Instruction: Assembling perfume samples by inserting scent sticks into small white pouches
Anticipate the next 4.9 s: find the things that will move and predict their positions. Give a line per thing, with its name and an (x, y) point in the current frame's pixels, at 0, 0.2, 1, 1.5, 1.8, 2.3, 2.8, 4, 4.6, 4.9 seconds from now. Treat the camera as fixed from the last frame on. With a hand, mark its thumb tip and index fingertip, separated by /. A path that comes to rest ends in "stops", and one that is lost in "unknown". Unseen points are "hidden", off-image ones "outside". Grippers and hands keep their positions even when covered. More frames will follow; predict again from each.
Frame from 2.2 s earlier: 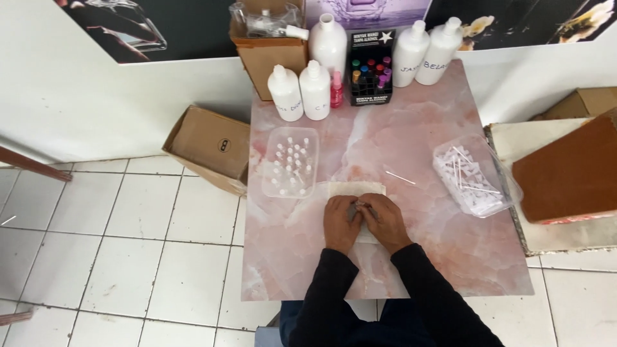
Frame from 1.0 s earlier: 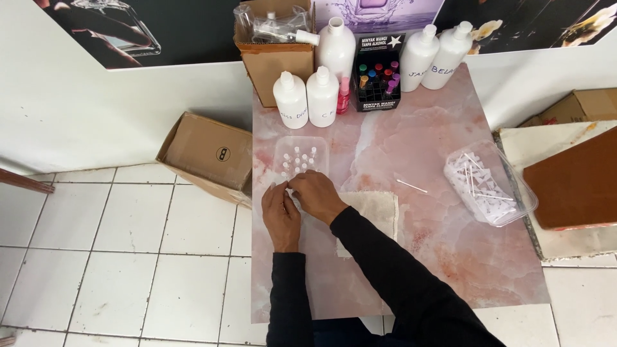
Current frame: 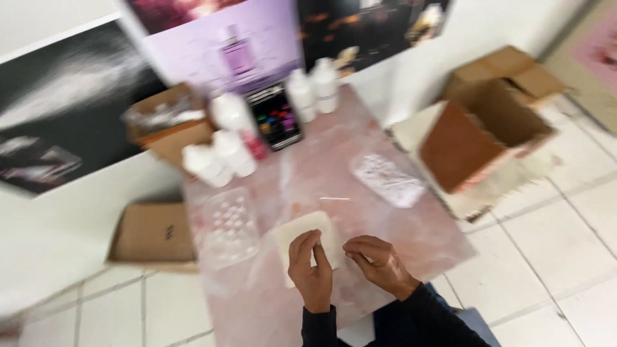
cream cloth pouch: (301, 234) (301, 234) (301, 234) (301, 234) (301, 234) (301, 234) (301, 234) (333, 241) (329, 244) (326, 240)
left hand: (315, 241)/(320, 233) (376, 200)/(384, 195) (514, 116)/(507, 116) (536, 102)/(521, 114) (548, 93)/(530, 108) (569, 75)/(576, 69) (400, 173)/(403, 156) (323, 238)/(318, 231) (328, 237)/(322, 232) (323, 243)/(323, 232)
right hand: (348, 254)/(344, 247) (393, 219)/(390, 213) (485, 139)/(484, 139) (479, 154)/(487, 165) (487, 141)/(497, 154) (523, 103)/(534, 120) (413, 173)/(401, 169) (329, 227)/(332, 225) (320, 235)/(319, 229) (318, 223)/(326, 233)

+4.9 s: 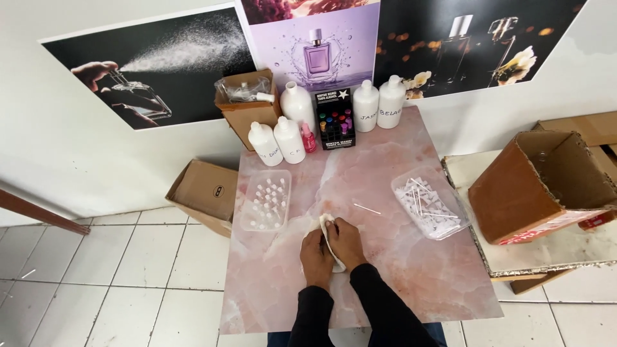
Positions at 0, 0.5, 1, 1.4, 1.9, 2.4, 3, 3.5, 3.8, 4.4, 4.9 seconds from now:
right hand: (326, 222)/(331, 234) (328, 229)/(329, 229) (331, 228)/(329, 228) (328, 230)/(328, 232) (322, 237)/(324, 231) (336, 223)/(325, 233) (324, 240)/(321, 241) (325, 239)/(327, 239) (328, 235)/(334, 237) (323, 243)/(325, 245) (330, 238)/(327, 236)

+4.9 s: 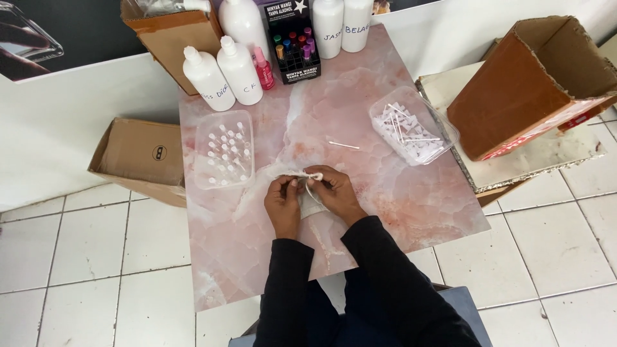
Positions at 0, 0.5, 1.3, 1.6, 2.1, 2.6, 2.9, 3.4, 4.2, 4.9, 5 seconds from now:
cream cloth pouch: (308, 196) (311, 191) (312, 193) (311, 195) (314, 194) (316, 194) (316, 193) (322, 196) (316, 192) stops
left hand: (293, 179)/(294, 176) (304, 182)/(304, 175) (298, 178)/(299, 176) (300, 179)/(302, 175) (303, 180)/(300, 173) (309, 183)/(289, 163) (313, 186)/(312, 178) (310, 188)/(312, 180) (310, 186)/(307, 171) stops
right hand: (308, 180)/(304, 178) (310, 182)/(307, 165) (314, 182)/(306, 169) (307, 183)/(306, 168) (309, 183)/(307, 176) (311, 180)/(314, 176) (308, 183)/(307, 177) (313, 179)/(317, 179) (310, 180)/(304, 178) (314, 184)/(308, 171) (313, 183)/(307, 171)

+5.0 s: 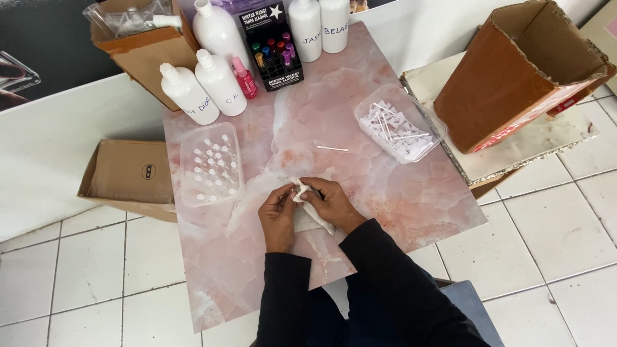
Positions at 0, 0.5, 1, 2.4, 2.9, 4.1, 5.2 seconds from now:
small clear glass vial: (293, 192) (291, 197) (293, 190) (303, 178) (299, 182) hidden (306, 172)
left hand: (296, 193)/(294, 184) (283, 187)/(289, 189) (296, 189)/(293, 181) (302, 180)/(301, 168) (298, 189)/(295, 167) (306, 192)/(294, 173) (308, 194)/(295, 175)
right hand: (302, 192)/(294, 181) (300, 194)/(298, 195) (305, 189)/(294, 181) (305, 182)/(298, 170) (305, 182)/(298, 176) (311, 178)/(312, 179) (309, 177)/(305, 168)

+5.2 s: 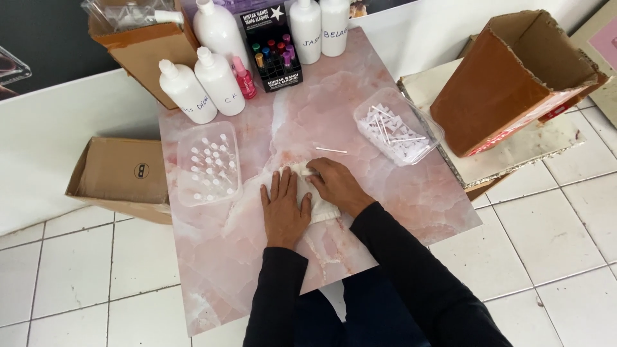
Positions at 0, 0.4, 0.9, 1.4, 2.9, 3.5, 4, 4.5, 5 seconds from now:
white cotton swab stick: (332, 149) (332, 149) (332, 149) (332, 149) (332, 149) (332, 149) (325, 152) (309, 160) (305, 161)
small clear glass vial: (308, 172) (302, 176) (308, 181) (308, 173) (304, 180) (306, 171) (294, 168) stops
left hand: (309, 193)/(295, 175) (309, 194)/(296, 174) (308, 195)/(296, 174) (314, 197)/(295, 174) (317, 205)/(292, 173) (306, 182)/(301, 166) (294, 177)/(290, 162) (298, 171)/(295, 161) (295, 170)/(293, 157)
right hand: (310, 176)/(306, 167) (306, 181)/(294, 169) (308, 185)/(296, 173) (309, 179)/(300, 163) (305, 183)/(299, 180) (323, 167)/(309, 155) (332, 152)/(332, 154) (326, 153)/(324, 156) (318, 160)/(315, 158)

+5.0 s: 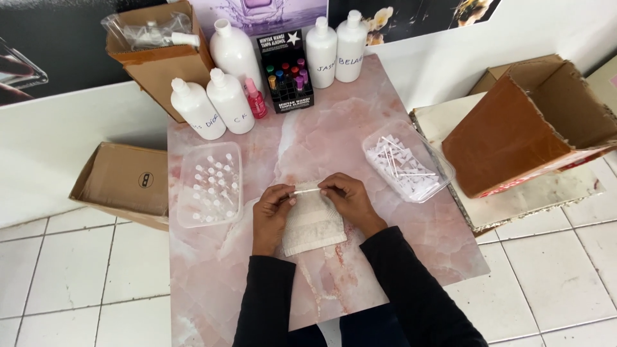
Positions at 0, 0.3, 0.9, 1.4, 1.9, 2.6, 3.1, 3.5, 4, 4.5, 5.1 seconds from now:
left hand: (295, 199)/(295, 187) (297, 199)/(295, 188) (295, 197)/(292, 187) (294, 197)/(292, 187) (293, 196)/(290, 185) (293, 191)/(289, 182) (295, 192)/(290, 182) (297, 195)/(292, 185) (295, 193)/(291, 183) (288, 191)/(287, 182) (297, 193)/(279, 167)
right hand: (321, 190)/(318, 189) (318, 188)/(314, 189) (323, 183)/(316, 179) (317, 188)/(309, 190) (323, 182)/(315, 183) (314, 185)/(306, 184) (316, 182)/(310, 183) (318, 181)/(312, 180) (312, 186)/(308, 187) stops

